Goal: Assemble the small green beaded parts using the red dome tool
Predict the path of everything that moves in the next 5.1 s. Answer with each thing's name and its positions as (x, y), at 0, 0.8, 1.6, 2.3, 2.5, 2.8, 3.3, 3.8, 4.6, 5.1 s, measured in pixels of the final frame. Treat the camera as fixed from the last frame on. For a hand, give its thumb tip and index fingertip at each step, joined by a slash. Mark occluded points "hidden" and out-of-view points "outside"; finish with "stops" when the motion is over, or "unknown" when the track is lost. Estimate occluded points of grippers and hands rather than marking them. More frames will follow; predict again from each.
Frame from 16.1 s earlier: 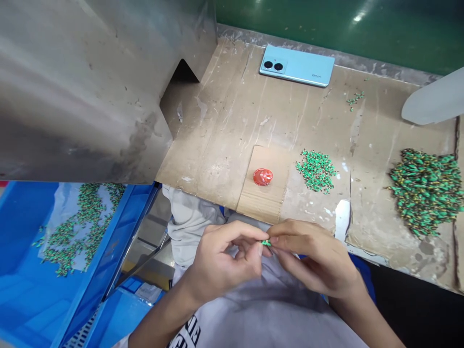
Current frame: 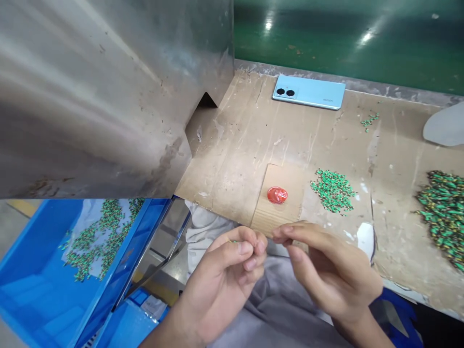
bunch of green beaded parts: hidden (232, 252) (244, 241) (243, 247) (243, 249) (242, 251) (244, 249) hidden hidden (238, 228)
green and gold beaded part: hidden hidden hidden (245, 232) (253, 234) (257, 235) (253, 237) (250, 218) (257, 229) (249, 222)
tiny green bead with pin: hidden hidden hidden (286, 224) (290, 229) (293, 220) (296, 206) (299, 195) (287, 196) (288, 195)
left hand: (256, 245)/(252, 249) (264, 247)/(263, 255) (251, 238)/(255, 227) (258, 231)/(257, 243) (267, 231)/(270, 241) (270, 231)/(276, 242) (265, 233)/(272, 245) (253, 217)/(264, 216) (252, 221)/(253, 225) (256, 226)/(250, 222)
right hand: (289, 245)/(281, 237) (269, 241)/(258, 253) (280, 232)/(269, 227) (291, 225)/(287, 226) (290, 230)/(291, 232) (282, 240)/(275, 241) (275, 238)/(274, 239) (302, 198)/(301, 205) (292, 198)/(290, 204) (293, 198)/(292, 204)

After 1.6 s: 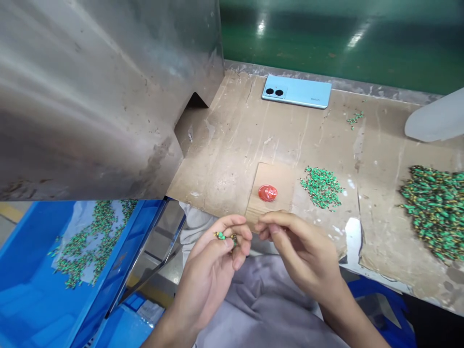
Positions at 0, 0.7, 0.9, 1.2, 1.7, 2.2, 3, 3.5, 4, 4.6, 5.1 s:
bunch of green beaded parts: (233, 240) (232, 246) (232, 247) (232, 250) (234, 247) hidden hidden (228, 227) (229, 234) stops
green and gold beaded part: hidden (234, 231) (243, 233) (247, 233) (243, 235) (240, 217) (247, 227) (238, 221) (248, 230) (252, 232) (253, 230)
tiny green bead with pin: hidden (273, 220) (278, 226) (280, 217) (284, 203) (287, 192) (276, 193) (277, 193) (267, 227) (261, 228) (260, 229)
left hand: (240, 236)/(244, 225) (246, 229)/(246, 241) (255, 229)/(260, 239) (259, 229)/(266, 239) (255, 231)/(262, 242) (243, 215)/(254, 214) (241, 220)/(243, 223) (245, 224)/(240, 220) (256, 234)/(250, 226) (252, 233)/(250, 228) (247, 229)/(250, 225)
right hand: (269, 229)/(257, 224) (278, 222)/(275, 223) (277, 227)/(279, 229) (270, 237)/(263, 238) (265, 235)/(262, 236) (291, 195)/(289, 202) (281, 195)/(280, 201) (282, 195)/(281, 201) (269, 228)/(270, 231) (263, 226)/(263, 237) (264, 228)/(264, 235)

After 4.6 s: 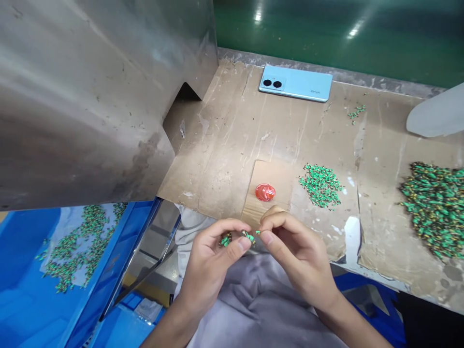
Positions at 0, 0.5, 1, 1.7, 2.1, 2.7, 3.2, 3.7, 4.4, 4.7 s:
bunch of green beaded parts: (225, 240) (224, 241) (221, 245) (224, 248) (226, 249) (224, 252) (224, 254) (224, 261) (225, 271) (225, 273)
green and gold beaded part: (249, 237) (250, 235) (252, 241) (259, 252) (257, 255) (251, 256) (253, 259) (254, 269) (260, 266) (260, 267)
left hand: (248, 238)/(246, 232) (243, 232)/(246, 228) (250, 240)/(253, 235) (258, 247)/(263, 247) (254, 249)/(255, 251) (248, 252)/(249, 253) (253, 264)/(249, 256) (264, 280)/(250, 271) (258, 273)/(266, 268) (255, 267)/(261, 269)
right hand: (260, 230)/(260, 241) (261, 233)/(261, 240) (258, 238)/(259, 246) (261, 246)/(265, 255) (258, 246)/(259, 259) (253, 264)/(255, 258) (254, 270)/(254, 264) (257, 279)/(255, 277) (275, 272)/(263, 286) (265, 275)/(258, 274)

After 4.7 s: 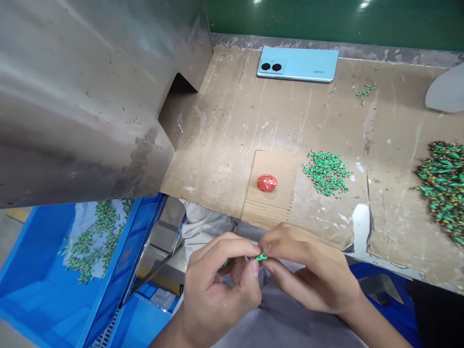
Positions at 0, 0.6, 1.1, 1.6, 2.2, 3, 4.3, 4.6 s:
bunch of green beaded parts: (225, 263) (227, 257) (225, 262) (225, 260) (227, 262) (223, 254) (234, 239) (230, 218)
green and gold beaded part: (260, 257) (261, 251) (261, 253) (260, 254) (263, 252) (258, 245) (273, 246) hidden
left hand: (256, 257)/(262, 259) (254, 253)/(262, 252) (253, 255)/(262, 256) (250, 255)/(259, 261) (252, 256)/(259, 258) (258, 254)/(255, 244) (257, 237)/(248, 229) (237, 219)/(229, 197)
right hand: (266, 265)/(258, 264) (265, 257)/(264, 259) (267, 262)/(267, 264) (265, 261)/(262, 257) (266, 260)/(263, 257) (258, 251)/(264, 251) (287, 250)/(277, 249) outside

